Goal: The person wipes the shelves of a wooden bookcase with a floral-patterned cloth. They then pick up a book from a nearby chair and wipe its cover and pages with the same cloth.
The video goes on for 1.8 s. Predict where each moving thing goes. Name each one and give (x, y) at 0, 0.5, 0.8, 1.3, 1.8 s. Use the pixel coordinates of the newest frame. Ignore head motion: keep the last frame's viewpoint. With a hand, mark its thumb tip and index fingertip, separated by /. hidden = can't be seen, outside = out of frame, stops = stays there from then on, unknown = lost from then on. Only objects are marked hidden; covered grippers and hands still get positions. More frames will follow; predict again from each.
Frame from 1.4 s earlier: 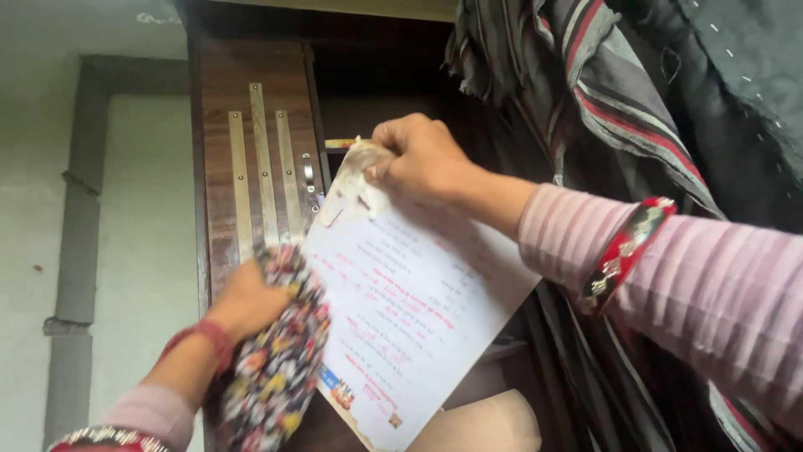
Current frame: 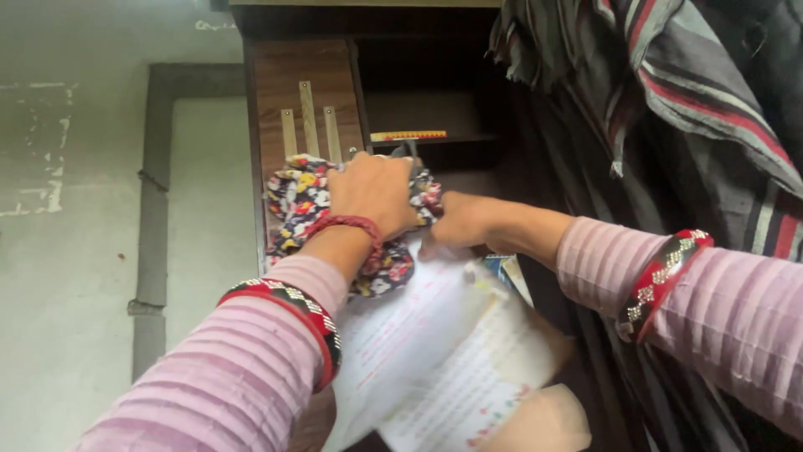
floral-patterned cloth: (345, 232) (367, 251) (357, 250) (331, 270) (319, 283)
worn book with white printed pages: (433, 345) (466, 320) (470, 320) (462, 298) (456, 276)
left hand: (415, 219)/(415, 175) (384, 188)/(369, 169) (374, 192)/(349, 179) (350, 216)/(325, 202) (337, 219)/(312, 205)
right hand: (428, 259)/(424, 243) (422, 214)/(423, 208) (421, 216)/(422, 210) (426, 196)/(426, 192) (433, 173)/(430, 174)

